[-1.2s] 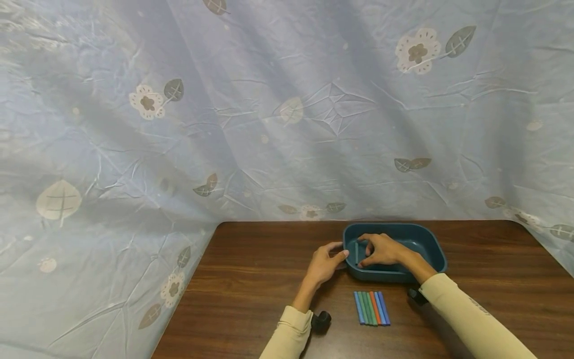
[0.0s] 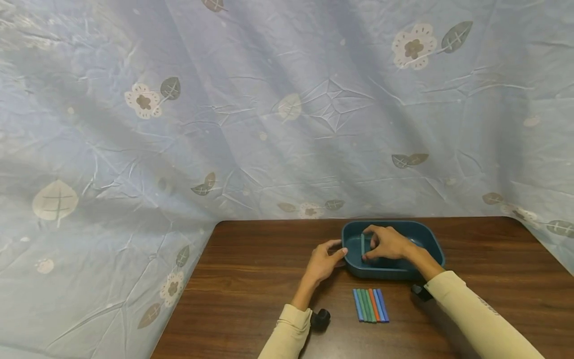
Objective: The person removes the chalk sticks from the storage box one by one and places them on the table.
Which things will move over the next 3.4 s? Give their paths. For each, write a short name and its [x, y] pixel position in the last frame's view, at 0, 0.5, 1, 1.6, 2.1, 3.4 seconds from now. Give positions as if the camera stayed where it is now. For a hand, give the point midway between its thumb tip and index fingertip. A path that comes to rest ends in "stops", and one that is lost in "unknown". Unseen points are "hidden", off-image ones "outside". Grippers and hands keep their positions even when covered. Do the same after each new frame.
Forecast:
green chalk stick: [362, 246] [367, 245] [371, 251] [373, 266] [378, 283] [388, 307]
right hand: [361, 244] [364, 244] [369, 249] [371, 264] [375, 281] [385, 306]

